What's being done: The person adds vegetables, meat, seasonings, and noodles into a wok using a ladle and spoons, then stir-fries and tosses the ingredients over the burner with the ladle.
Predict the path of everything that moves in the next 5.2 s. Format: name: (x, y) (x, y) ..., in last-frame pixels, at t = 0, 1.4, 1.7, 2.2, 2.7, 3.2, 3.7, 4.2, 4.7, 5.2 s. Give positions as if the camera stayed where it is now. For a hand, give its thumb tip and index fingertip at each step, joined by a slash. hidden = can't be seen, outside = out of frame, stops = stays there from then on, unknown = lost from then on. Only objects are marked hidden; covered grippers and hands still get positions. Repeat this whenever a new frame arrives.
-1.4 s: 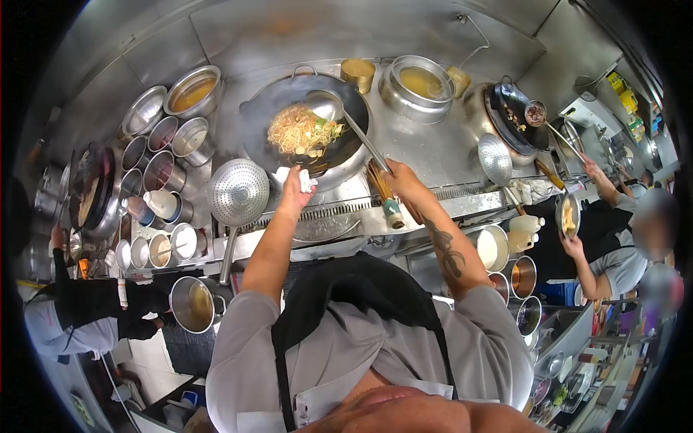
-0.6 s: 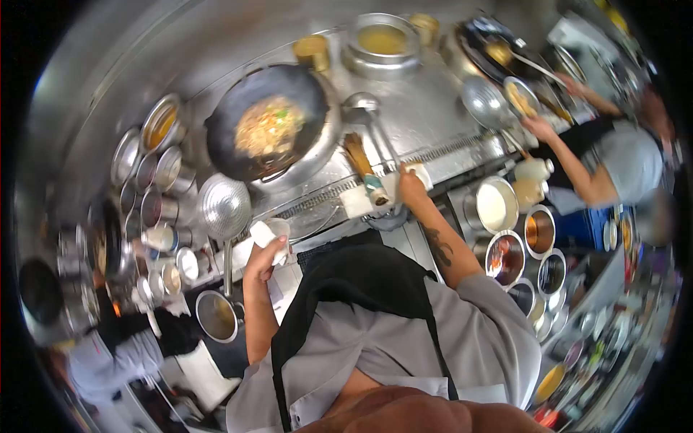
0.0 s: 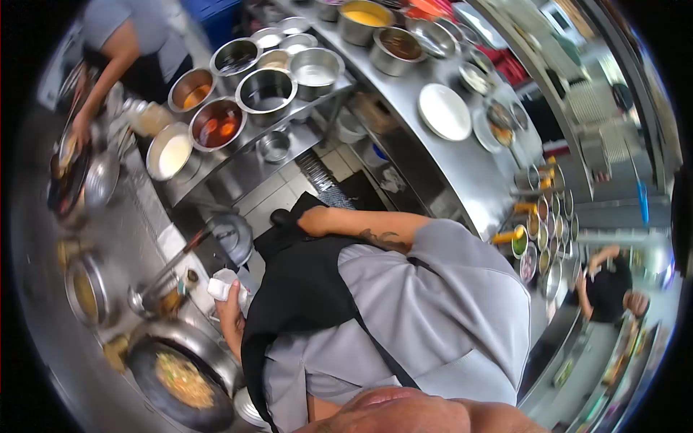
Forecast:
long steel ladle: (168, 271) (168, 271) (168, 271) (168, 271) (168, 271) (168, 271) (168, 271) (168, 271) (161, 275) (133, 282)
white cloth: (222, 289) (355, 189) (360, 180) (302, 205) (292, 228) (284, 246) (286, 265) (292, 305) (280, 370) (238, 380)
large white plate: (445, 111) (464, 139) (459, 140) (459, 140) (459, 140) (459, 140) (459, 140) (459, 140) hidden hidden
steel bowl of sliced meat: (500, 115) (500, 115) (500, 115) (500, 115) (502, 116) (521, 108) (499, 116) (499, 116) hidden hidden
left hand: (236, 283)/(228, 278) (369, 192)/(358, 188) (357, 191)/(351, 174) (309, 224)/(299, 211) (299, 241)/(291, 235) (296, 249)/(288, 244) (300, 267)/(289, 262) (301, 300)/(282, 306) (271, 380)/(269, 362) (236, 399)/(225, 378)
right hand: (309, 231)/(307, 227) (459, 156)/(459, 145) (376, 226)/(359, 215) (311, 269)/(298, 257) (518, 130)/(516, 137) (531, 122)/(529, 124) (520, 123)/(529, 125) (331, 191)/(315, 176) (198, 244)/(190, 239) (170, 258)/(170, 252)

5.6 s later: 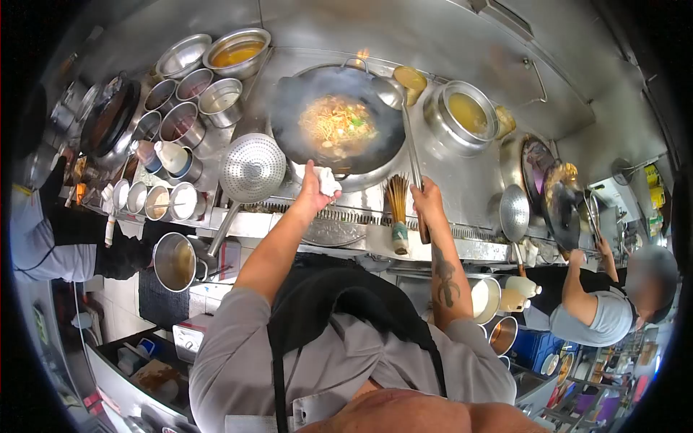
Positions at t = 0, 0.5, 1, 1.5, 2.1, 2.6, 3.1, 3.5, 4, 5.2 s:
black wok with noodles: (338, 119) (340, 120) (341, 131) (341, 128) (339, 134) (339, 146) (339, 119) (339, 120) (336, 143) (336, 153)
long steel ladle: (409, 141) (355, 154) (369, 165) (371, 160) (372, 178) (382, 149) (401, 126) (351, 150) (366, 180) (375, 144)
white cloth: (327, 182) (318, 175) (323, 189) (320, 192) (320, 186) (316, 230) (318, 175) (318, 174) (324, 197) (316, 235)
left hand: (313, 160)/(328, 168) (327, 165)/(326, 166) (330, 180)/(332, 183) (328, 188)/(329, 191) (327, 180)/(330, 183) (324, 215)/(327, 218) (326, 165)/(327, 167) (328, 167)/(326, 168) (330, 182)/(332, 184) (325, 224)/(328, 226)
right hand: (412, 185)/(414, 188) (376, 195)/(378, 188) (412, 222)/(412, 209) (408, 207)/(405, 199) (419, 233)/(416, 219) (423, 201)/(423, 190) (407, 162)/(413, 157) (380, 186)/(377, 175) (426, 224)/(417, 207) (416, 202)/(416, 186)

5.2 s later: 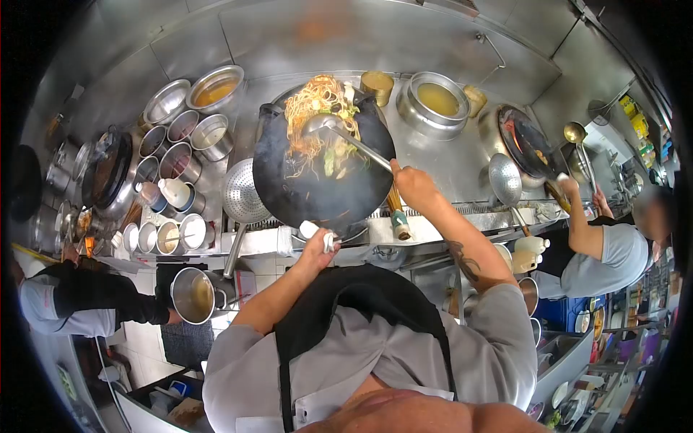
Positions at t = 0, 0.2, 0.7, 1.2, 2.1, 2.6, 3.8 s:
black wok with noodles: (324, 160) (322, 143) (321, 144) (322, 135) stops
long steel ladle: (357, 144) (356, 162) (356, 161) (368, 148) (357, 130) (395, 140) (418, 204)
white cloth: (321, 235) (313, 194) (312, 188) (312, 183) (314, 179) (320, 183) (270, 343)
left hand: (327, 223)/(329, 224) (318, 187)/(321, 189) (317, 182)/(320, 184) (319, 177)/(319, 177) (320, 172)/(322, 174) (313, 171)/(320, 174) (281, 346)/(273, 348)
right hand: (402, 181)/(399, 167) (404, 193)/(399, 177) (399, 186)/(396, 180) (416, 182)/(413, 168) (379, 171)/(382, 168) (407, 191)/(413, 179) (439, 258)/(441, 262)

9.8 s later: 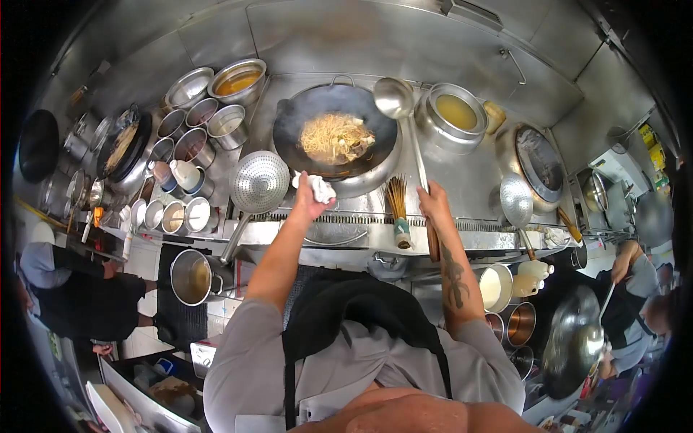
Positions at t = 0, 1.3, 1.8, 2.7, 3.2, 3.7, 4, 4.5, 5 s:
black wok with noodles: (335, 131) (333, 152) (335, 139) (332, 129) (333, 131) (332, 149) (336, 159) (332, 144) (332, 153)
long steel ladle: (416, 149) (356, 180) (366, 160) (348, 140) (344, 157) (357, 175) (365, 153) (365, 177) (384, 153)
white cloth: (317, 188) (324, 194) (320, 192) (319, 179) (319, 179) (324, 191) (321, 235) (315, 183) (313, 225)
left hand: (303, 173)/(323, 179) (327, 181)/(331, 185) (326, 188)/(327, 189) (327, 170)/(327, 172) (327, 173)/(327, 172) (326, 179)/(330, 181) (328, 221)/(330, 223) (321, 179)/(324, 180) (320, 212)/(322, 214)
right hand: (418, 189)/(420, 191) (403, 212)/(392, 196) (405, 190)/(402, 178) (364, 168)/(365, 171) (380, 187)/(378, 177) (402, 204)/(396, 194) (399, 190)/(399, 177) (416, 213)/(410, 200) (419, 198)/(419, 183)

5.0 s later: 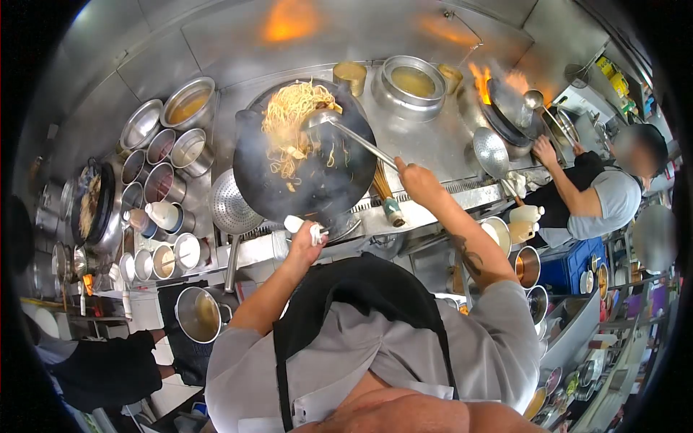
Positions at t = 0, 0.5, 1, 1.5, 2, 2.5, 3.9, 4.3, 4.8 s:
black wok with noodles: (304, 152) (296, 128) (295, 135) (305, 142) (306, 148) (306, 155) (295, 129) (280, 132) (264, 143)
long steel ladle: (360, 140) (343, 118) (335, 149) (347, 158) (344, 151) (341, 147) (366, 151) (279, 96) (183, 110)
white cloth: (307, 228) (298, 182) (300, 185) (302, 194) (308, 217) (309, 233) (296, 182) (284, 198) (232, 287)
left hand: (310, 214)/(313, 215) (303, 171)/(303, 173) (305, 175)/(306, 176) (307, 187)/(309, 190) (312, 209)/(315, 211) (312, 217)/(316, 218) (303, 174)/(302, 176) (283, 186)/(292, 191) (240, 280)/(239, 278)
right hand: (406, 176)/(401, 160) (358, 144)/(359, 139) (388, 166)/(378, 154) (390, 180)/(382, 172) (387, 178)/(381, 170) (380, 174)/(377, 163) (398, 187)/(398, 179) (317, 143)/(313, 136) (198, 116)/(200, 117)

